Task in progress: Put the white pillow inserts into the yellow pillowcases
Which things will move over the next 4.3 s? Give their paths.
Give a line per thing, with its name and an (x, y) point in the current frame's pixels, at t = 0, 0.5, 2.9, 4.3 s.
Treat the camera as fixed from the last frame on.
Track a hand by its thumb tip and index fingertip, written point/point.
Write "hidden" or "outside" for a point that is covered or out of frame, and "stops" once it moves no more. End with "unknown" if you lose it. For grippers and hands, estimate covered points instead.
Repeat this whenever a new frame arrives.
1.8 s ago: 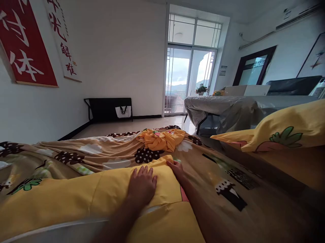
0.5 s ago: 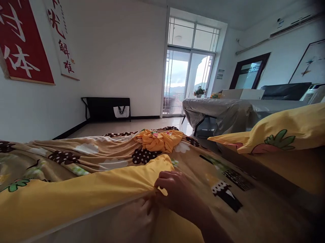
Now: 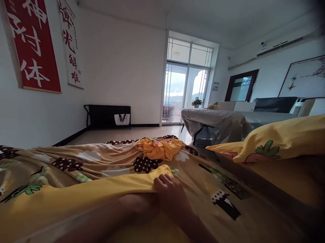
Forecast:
yellow pillowcase: (96, 202) (88, 200) (93, 204) (92, 204)
right hand: (161, 188)/(155, 188) (152, 158)/(150, 158) (157, 171)/(152, 166) (158, 171)/(154, 168)

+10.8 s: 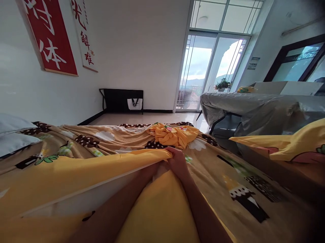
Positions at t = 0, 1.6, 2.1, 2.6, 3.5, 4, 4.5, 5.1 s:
yellow pillowcase: (99, 186) hidden (94, 185) (73, 209) (64, 233) (38, 229) hidden hidden

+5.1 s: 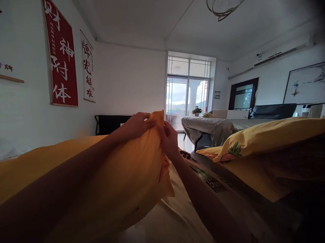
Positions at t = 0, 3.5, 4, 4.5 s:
yellow pillowcase: (96, 186) (80, 167) (85, 183) (97, 186)
right hand: (158, 129)/(155, 130) (157, 117)/(157, 119) (141, 126)/(140, 128) (142, 136)/(144, 138)

